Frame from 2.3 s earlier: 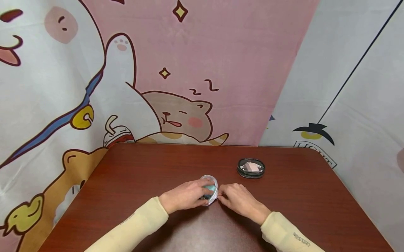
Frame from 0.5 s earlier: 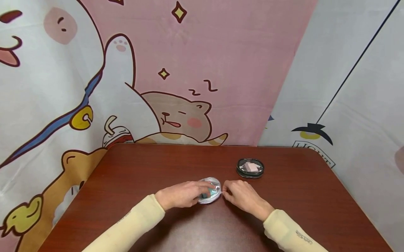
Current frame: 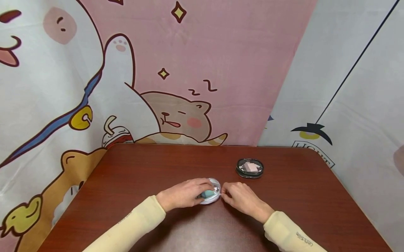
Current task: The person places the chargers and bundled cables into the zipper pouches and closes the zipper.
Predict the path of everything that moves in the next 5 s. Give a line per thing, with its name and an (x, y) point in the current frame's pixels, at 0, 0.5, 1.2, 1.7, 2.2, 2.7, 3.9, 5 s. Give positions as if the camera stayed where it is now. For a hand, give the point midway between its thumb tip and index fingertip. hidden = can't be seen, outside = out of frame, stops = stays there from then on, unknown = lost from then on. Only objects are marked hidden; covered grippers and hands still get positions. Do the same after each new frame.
right hand: (227, 196) (224, 198) (227, 198) (229, 196) (230, 194) (227, 199) (228, 194) (228, 188)

